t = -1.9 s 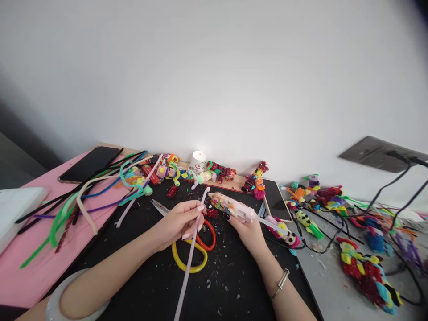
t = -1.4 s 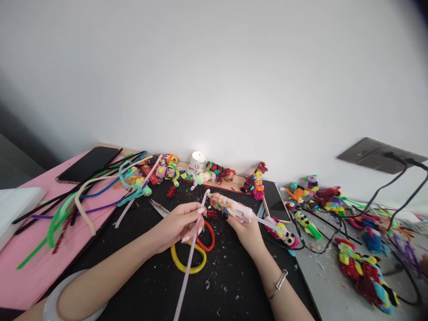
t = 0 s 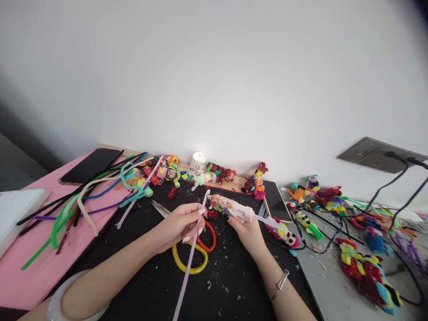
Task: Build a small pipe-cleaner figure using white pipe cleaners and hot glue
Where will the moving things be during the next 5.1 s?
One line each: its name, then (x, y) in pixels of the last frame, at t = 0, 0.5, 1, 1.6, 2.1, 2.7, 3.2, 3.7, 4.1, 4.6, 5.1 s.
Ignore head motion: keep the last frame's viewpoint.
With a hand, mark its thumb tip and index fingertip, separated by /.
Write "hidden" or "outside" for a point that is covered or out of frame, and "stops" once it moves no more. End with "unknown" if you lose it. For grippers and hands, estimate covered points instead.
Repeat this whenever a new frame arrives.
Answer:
pale pinkish-white pipe cleaner: (191, 254) (188, 254) (186, 254) (163, 254) (136, 248) (140, 249) (166, 258) (159, 267) (154, 267) (150, 264) (149, 266)
pink hot glue gun: (236, 210) (238, 207) (237, 207) (235, 213) (230, 221) (233, 210) (231, 203) (236, 205) stops
left hand: (208, 209)/(205, 218) (206, 210)/(205, 216) (207, 212)/(207, 220) (203, 209)/(204, 218) (198, 207)/(200, 215) (199, 206)/(202, 215) (210, 229)/(209, 244) (212, 242)/(210, 257) stops
right hand: (227, 216)/(226, 212) (229, 213)/(226, 205) (229, 213)/(225, 205) (226, 218)/(224, 214) (230, 215)/(225, 209) (242, 209)/(234, 197) (242, 210)/(234, 205) (229, 220)/(227, 242) (227, 221)/(228, 241) (227, 221)/(221, 238) (225, 222)/(222, 236)

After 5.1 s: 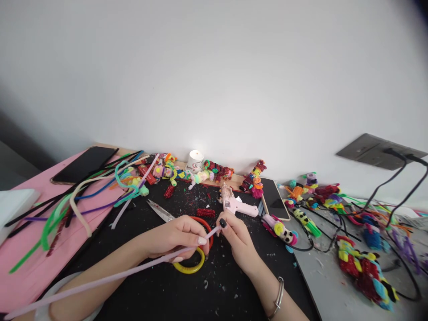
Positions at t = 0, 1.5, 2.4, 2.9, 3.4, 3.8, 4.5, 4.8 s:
pale pinkish-white pipe cleaner: (143, 267) (140, 263) (138, 263) (139, 264) (138, 265) (139, 264) (141, 266) (159, 269)
left hand: (208, 240)/(206, 255) (207, 244)/(205, 258) (207, 243)/(206, 258) (206, 242)/(206, 255) (207, 241)/(206, 255) (206, 240)/(206, 255) (208, 239)/(206, 253) (210, 233)/(208, 246)

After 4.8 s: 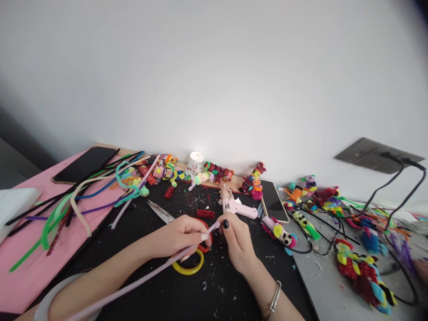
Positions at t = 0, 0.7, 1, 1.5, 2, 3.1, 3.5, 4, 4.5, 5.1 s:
pale pinkish-white pipe cleaner: (159, 269) (175, 267) (174, 268) (175, 269) (176, 268) (178, 259) (177, 258) (178, 255) (184, 255) (185, 255)
left hand: (209, 235)/(208, 248) (206, 229)/(206, 242) (206, 230)/(206, 244) (207, 229)/(205, 244) (208, 230)/(205, 245) (204, 217)/(207, 226) (202, 212)/(205, 219) (200, 205)/(201, 215) (202, 207)/(201, 219) (203, 209)/(200, 221)
right hand: (224, 221)/(217, 231) (222, 222)/(211, 211) (222, 220)/(210, 213) (222, 220)/(211, 215) (222, 220)/(211, 215) (232, 214)/(227, 203) (248, 205)/(244, 218) (239, 216)/(236, 200) (225, 219)/(223, 211) (224, 218)/(220, 206)

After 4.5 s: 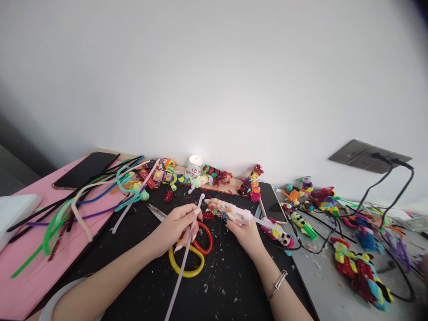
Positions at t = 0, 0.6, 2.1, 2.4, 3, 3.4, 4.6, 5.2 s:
pale pinkish-white pipe cleaner: (185, 257) (185, 257) (184, 257) (184, 257) (184, 257) (184, 257) (183, 257) (177, 262)
pink hot glue gun: (233, 213) (232, 212) (231, 212) (231, 213) (230, 214) (230, 214) (232, 212) (235, 201)
left hand: (201, 209)/(200, 221) (202, 211)/(200, 223) (203, 216)/(202, 228) (203, 215)/(202, 228) (203, 215)/(201, 227) (202, 215)/(201, 228) (202, 214)/(201, 227) (207, 223)/(210, 233)
right hand: (224, 220)/(222, 212) (223, 220)/(219, 208) (222, 220)/(218, 207) (222, 220)/(219, 210) (221, 221)/(217, 211) (221, 223)/(218, 215) (225, 218)/(222, 215) (239, 210)/(242, 194)

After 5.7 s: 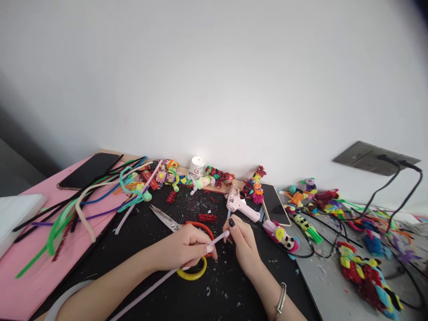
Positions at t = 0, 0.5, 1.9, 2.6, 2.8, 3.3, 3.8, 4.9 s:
right hand: (230, 221)/(225, 241) (227, 225)/(222, 252) (224, 229)/(229, 247) (225, 227)/(224, 253) (224, 226)/(222, 249) (222, 226)/(224, 247) (220, 227)/(226, 248) (220, 228)/(221, 253)

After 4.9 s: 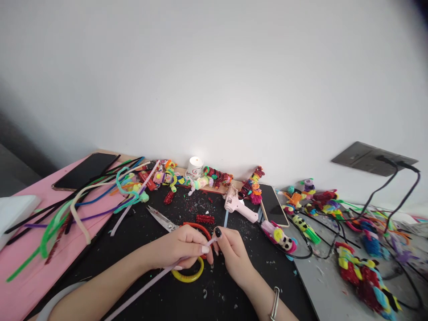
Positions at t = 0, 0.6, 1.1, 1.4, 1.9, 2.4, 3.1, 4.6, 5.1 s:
pale pinkish-white pipe cleaner: (164, 272) (164, 272) (166, 271) (166, 271) (166, 272) (167, 272) (191, 262) (186, 260) (186, 260)
pink hot glue gun: (237, 204) (237, 204) (237, 204) (237, 204) (237, 204) (237, 204) (237, 203) (233, 212) (234, 212)
left hand: (210, 248)/(210, 267) (210, 249)/(209, 264) (211, 246)/(209, 264) (210, 247)/(209, 265) (209, 246)/(208, 265) (210, 237)/(209, 254) (206, 221)/(212, 223) (204, 221)/(211, 227) (204, 221)/(210, 227)
right hand: (216, 230)/(218, 254) (213, 232)/(223, 252) (224, 225)/(220, 248) (221, 225)/(221, 249) (218, 227)/(223, 249) (227, 224)/(222, 242) (244, 215)/(245, 200) (226, 219)/(223, 211) (226, 218)/(223, 211)

